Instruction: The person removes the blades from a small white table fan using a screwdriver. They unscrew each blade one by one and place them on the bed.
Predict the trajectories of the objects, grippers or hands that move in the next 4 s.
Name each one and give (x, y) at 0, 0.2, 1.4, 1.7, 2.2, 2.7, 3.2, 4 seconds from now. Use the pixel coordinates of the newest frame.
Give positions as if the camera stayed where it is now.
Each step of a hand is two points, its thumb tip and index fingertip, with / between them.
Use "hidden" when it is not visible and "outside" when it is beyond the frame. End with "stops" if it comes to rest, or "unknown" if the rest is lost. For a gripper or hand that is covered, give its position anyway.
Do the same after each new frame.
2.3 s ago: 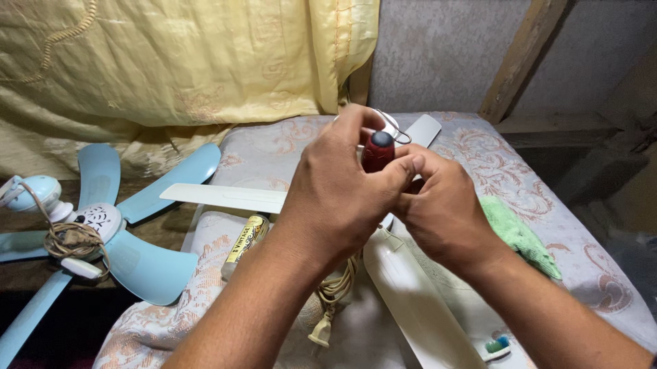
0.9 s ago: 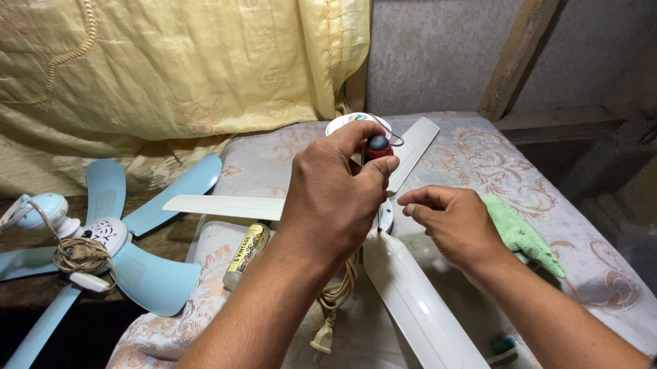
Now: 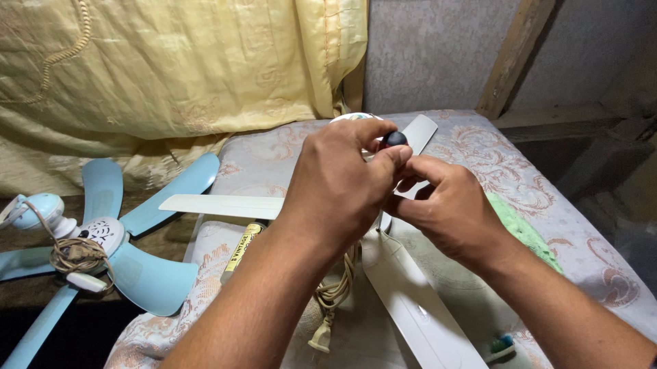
left hand: (399, 148)/(398, 143) (398, 149)/(399, 148) (403, 146)/(396, 154) (406, 137)/(396, 132) (411, 143)/(399, 157) (411, 142)/(399, 154) (430, 144)/(379, 147) (410, 139)/(389, 134)
right hand: (382, 201)/(384, 184) (384, 189)/(386, 170) (383, 196)/(385, 178) (378, 251)/(400, 217) (407, 258)/(392, 222) (407, 254)/(388, 228) (396, 206)/(401, 199) (398, 186)/(385, 163)

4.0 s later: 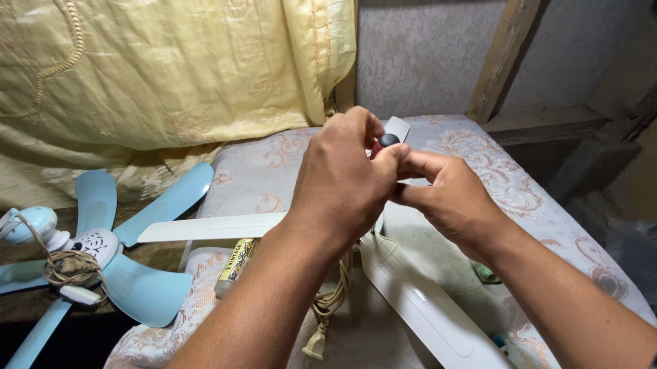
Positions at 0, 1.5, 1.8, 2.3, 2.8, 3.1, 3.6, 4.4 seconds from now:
red-handled screwdriver: (383, 148) (388, 157) (387, 160) (392, 160) (392, 158) (395, 149) (398, 151) (400, 155)
left hand: (397, 145)/(376, 140) (409, 158)/(397, 127) (415, 166)/(373, 166) (406, 165)/(387, 150) (416, 163)/(380, 151) (402, 148)/(407, 122) (416, 150)/(413, 121) (421, 164)/(390, 159)
right hand: (387, 191)/(374, 169) (386, 195)/(378, 180) (391, 185)/(372, 169) (388, 185)/(385, 173) (387, 181)/(381, 167) (384, 194)/(381, 172) (386, 198)/(386, 183) (394, 174)/(392, 166)

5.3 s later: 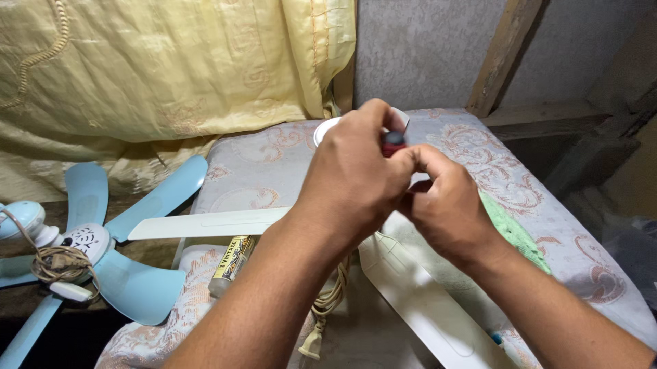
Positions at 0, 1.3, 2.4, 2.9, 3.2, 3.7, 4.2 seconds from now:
red-handled screwdriver: (392, 147) (292, 237) (376, 283) (449, 304) stops
white fan blade: (427, 305) (426, 298) (414, 277) (398, 273) (384, 259) (360, 271) (321, 278)
left hand: (411, 150)/(392, 132) (273, 198)/(279, 207) (388, 307)/(357, 300) (394, 258)/(392, 261) (385, 263)/(375, 240) (380, 287)/(387, 267) (359, 291)/(367, 259)
right hand: (380, 186)/(384, 171) (396, 232)/(393, 247) (434, 204)/(425, 206) (433, 206)/(423, 214) (464, 186)/(424, 201) (456, 197)/(428, 196) (422, 200)/(408, 201)

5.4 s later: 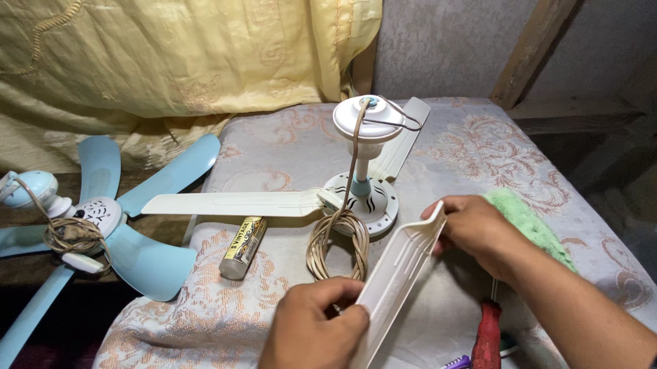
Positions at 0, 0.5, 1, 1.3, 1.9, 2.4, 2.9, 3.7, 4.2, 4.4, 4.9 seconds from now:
small white fan with cord: (360, 189) (360, 189) (360, 189) (360, 189) (360, 189) (360, 189) (360, 189) (360, 189) (360, 189) (360, 189) (376, 194)
white fan blade: (392, 287) (261, 270) (152, 298) (146, 300) (166, 290) (284, 292) (449, 335) (501, 137) (471, 161) (462, 158) (462, 158)
left hand: (364, 309)/(367, 293) (246, 289)/(255, 272) (148, 309)/(158, 299) (155, 310)/(170, 299) (163, 297)/(178, 285) (282, 292)/(296, 282) (353, 263)/(337, 277) (253, 206)/(267, 244) (305, 243)/(307, 271) (337, 221)/(309, 208) (389, 179)/(364, 185)
right hand: (432, 216)/(425, 225) (355, 267)/(347, 275) (268, 254)/(262, 258) (263, 250)/(259, 251) (280, 217)/(275, 224) (393, 153)/(374, 208) (476, 209)/(460, 210) (517, 178)/(499, 179) (473, 196)/(464, 203) (448, 204)/(440, 210) (437, 210)/(428, 212)

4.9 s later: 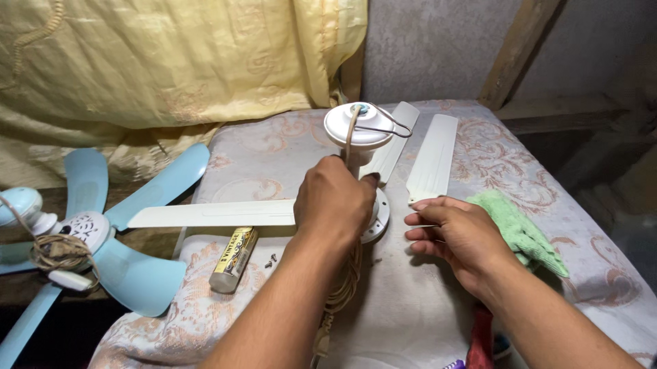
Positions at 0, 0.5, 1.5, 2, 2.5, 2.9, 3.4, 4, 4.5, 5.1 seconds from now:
red-handled screwdriver: (483, 323) (483, 323) (483, 323) (483, 323) (483, 323) (483, 323) (483, 323) (483, 323) (478, 286) (475, 234)
small white fan with cord: (364, 195) (361, 198) (346, 163) (323, 183) (326, 202) (356, 185) (358, 196) (354, 192) stops
left hand: (373, 181)/(350, 187) (357, 167)/(356, 167) (354, 134)/(362, 127) (328, 162)/(338, 130) (331, 176)/(342, 155) (354, 145)/(363, 141) (318, 147)/(317, 146) (295, 175)/(294, 181) (338, 204)/(337, 220) (409, 243)/(378, 244)
right hand: (423, 210)/(415, 211) (421, 208)/(413, 209) (400, 223)/(412, 155) (386, 263)/(399, 213) (380, 289)/(406, 249) (376, 270)/(415, 243) (380, 257)/(409, 257) (474, 255)/(503, 282) (472, 235)/(481, 253) (505, 167)/(495, 195)

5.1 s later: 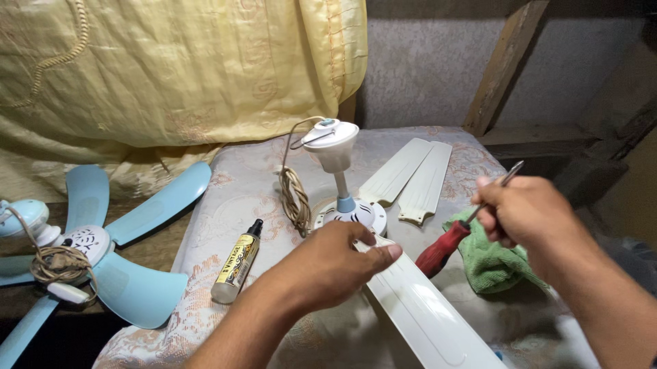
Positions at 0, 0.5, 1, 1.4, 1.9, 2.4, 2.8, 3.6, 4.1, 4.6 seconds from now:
red-handled screwdriver: (455, 235) hidden (327, 177) (327, 193) (339, 196) (358, 196) (356, 198) (361, 168) (351, 171) (354, 174)
small white fan with cord: (346, 206) (346, 183) (348, 208) (351, 212) (356, 217) (362, 222) (358, 223) (368, 221) (352, 215) (352, 215)
left hand: (400, 251)/(371, 255) (391, 210)/(390, 212) (320, 143)/(329, 167) (330, 160)/(332, 179) (340, 165)/(341, 185) (363, 176)/(363, 184) (364, 174)/(367, 164) (381, 171)/(361, 179) (400, 165)/(346, 168) (365, 120)/(363, 139)
right hand: (485, 186)/(478, 211) (484, 173)/(474, 188) (381, 252)/(401, 242) (374, 271)/(387, 262) (373, 272)/(387, 265) (374, 274)/(386, 264) (374, 274)/(385, 266) (376, 270)/(383, 261) (388, 240)/(395, 234) (356, 208)/(349, 201)

